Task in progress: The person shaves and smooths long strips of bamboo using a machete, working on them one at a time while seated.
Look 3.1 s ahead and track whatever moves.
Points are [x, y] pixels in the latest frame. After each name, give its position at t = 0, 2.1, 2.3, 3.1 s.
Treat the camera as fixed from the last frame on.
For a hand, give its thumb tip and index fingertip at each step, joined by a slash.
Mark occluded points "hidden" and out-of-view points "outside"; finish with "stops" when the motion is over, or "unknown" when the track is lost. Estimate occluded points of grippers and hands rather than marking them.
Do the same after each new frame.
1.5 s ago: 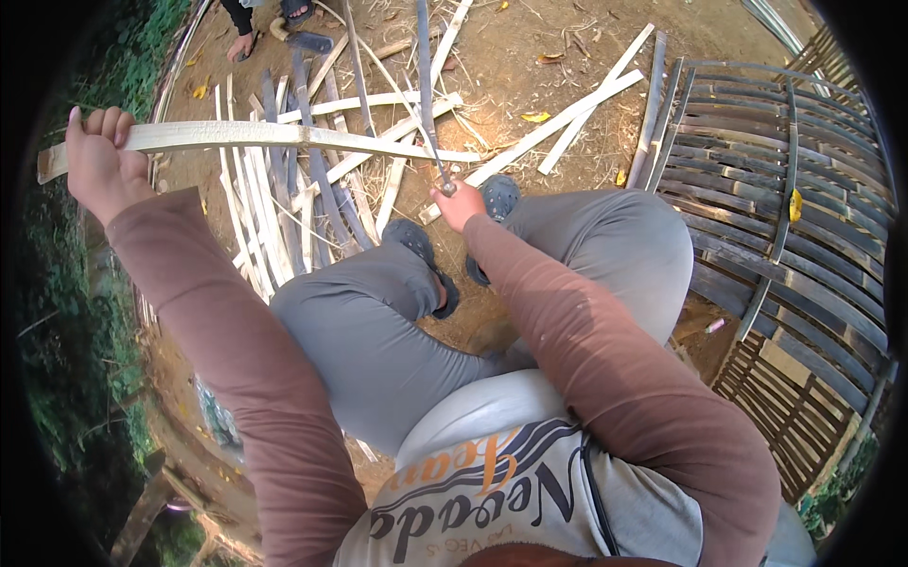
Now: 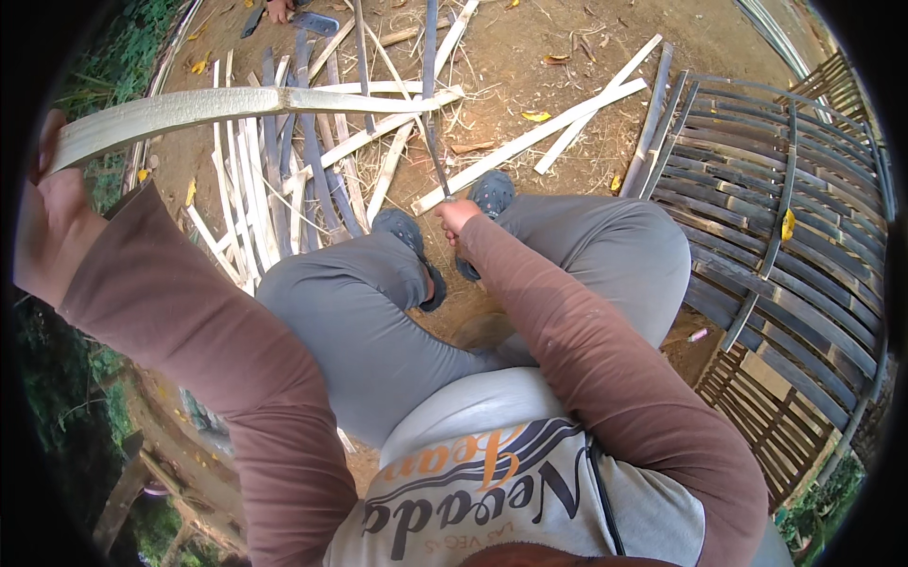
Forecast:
machete with wooden handle: [436, 162] [441, 140] [446, 155] [454, 171]
right hand: [435, 209]/[437, 217] [433, 179]/[438, 184] [433, 193]/[435, 205] [446, 201]/[454, 207]

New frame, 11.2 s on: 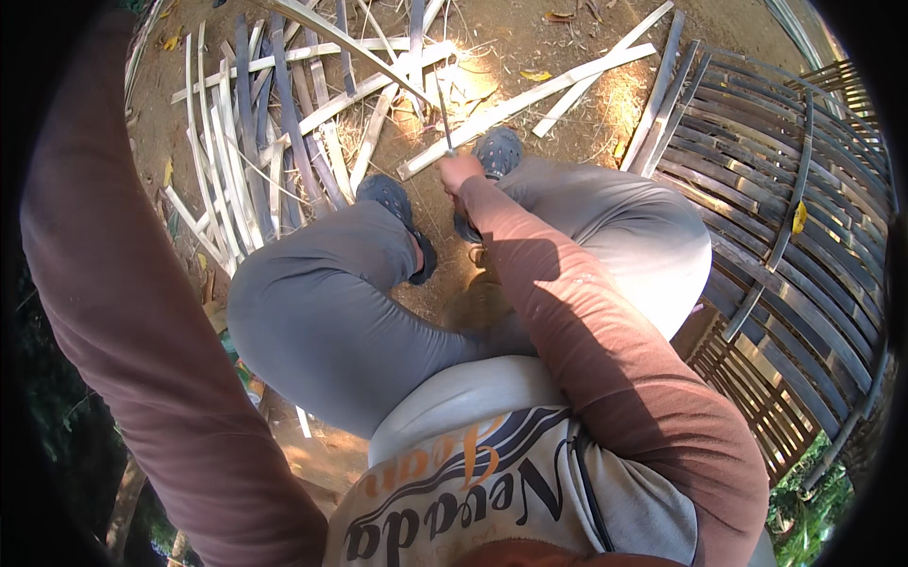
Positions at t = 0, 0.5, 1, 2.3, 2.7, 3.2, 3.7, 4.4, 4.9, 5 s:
long pale bamboo strip: hidden hidden [238, 39] hidden outside [611, 25] outside [174, 52] [247, 53] [249, 57]
machete with wooden handle: [445, 120] [452, 112] [450, 105] outside outside [716, 63] [679, 45] [489, 109] [464, 88] [456, 128]
right hand: [436, 163]/[438, 170] [438, 150]/[437, 163] [435, 152]/[435, 155] [425, 42]/[459, 34] outside [736, 23]/[727, 23] [703, 7]/[690, 6] [466, 134]/[473, 145] [450, 142]/[463, 144] [455, 157]/[471, 154]

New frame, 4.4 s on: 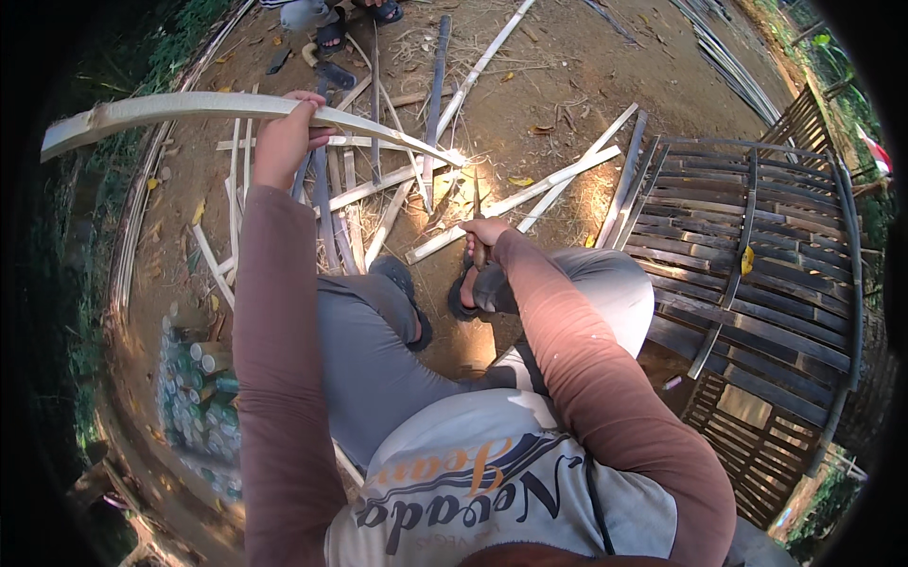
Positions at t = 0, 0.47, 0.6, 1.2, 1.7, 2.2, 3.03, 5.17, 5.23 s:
long pale bamboo strip: [270, 106] [315, 129] [316, 133] [338, 142] [339, 135] [342, 133] [321, 129] [344, 144] [348, 136]
machete with wooden handle: [477, 203] [458, 187] [450, 221] [447, 182] [448, 215] [455, 224] [446, 211] [449, 222] [453, 237]
left hand: [308, 103]/[322, 100] [311, 118]/[320, 119] [310, 118]/[319, 119] [306, 124]/[316, 120] [312, 115]/[323, 112] [319, 114]/[326, 111] [314, 112]/[321, 110] [312, 108]/[319, 104] [321, 107]/[328, 103]
right hand: [458, 222]/[464, 232] [446, 231]/[455, 234] [448, 245]/[461, 244] [437, 222]/[445, 231] [445, 249]/[454, 250] [449, 249]/[461, 256] [439, 239]/[452, 238] [441, 249]/[447, 257] [442, 258]/[449, 265]

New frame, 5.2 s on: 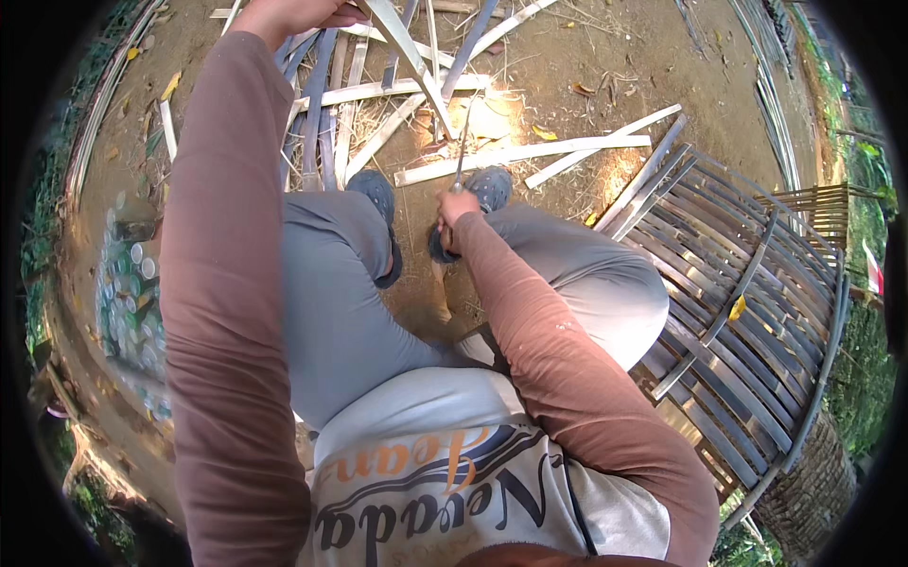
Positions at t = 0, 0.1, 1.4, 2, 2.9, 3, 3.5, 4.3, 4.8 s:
long pale bamboo strip: [389, 20] [399, 12] [401, 29] [396, 31] [411, 30] [435, 33] [415, 43] stops
machete with wooden handle: [463, 147] [461, 164] [469, 129] [455, 153] [500, 53] [533, 58] [499, 79] [467, 141] [473, 110]
right hand: [443, 174]/[447, 185] [441, 183]/[446, 193] [440, 166]/[443, 177] [444, 176]/[445, 183] [463, 94]/[468, 105] [479, 87]/[484, 97] [457, 115]/[461, 123] [449, 166]/[450, 174] [446, 155]/[449, 163]

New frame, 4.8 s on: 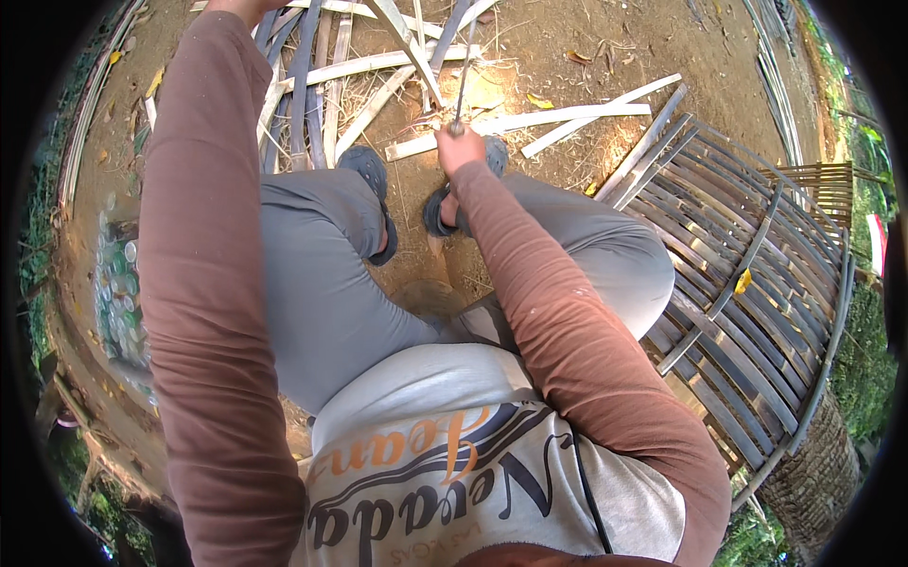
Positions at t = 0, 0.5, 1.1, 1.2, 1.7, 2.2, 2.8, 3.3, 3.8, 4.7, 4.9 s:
long pale bamboo strip: [389, 17] [389, 21] outside outside outside outside stops
machete with wooden handle: [463, 85] [467, 75] [470, 66] [443, 135] stops
right hand: [437, 132]/[441, 140] [436, 129]/[439, 135] [440, 120]/[447, 125] [440, 163]/[447, 171] [433, 177]/[441, 188] stops

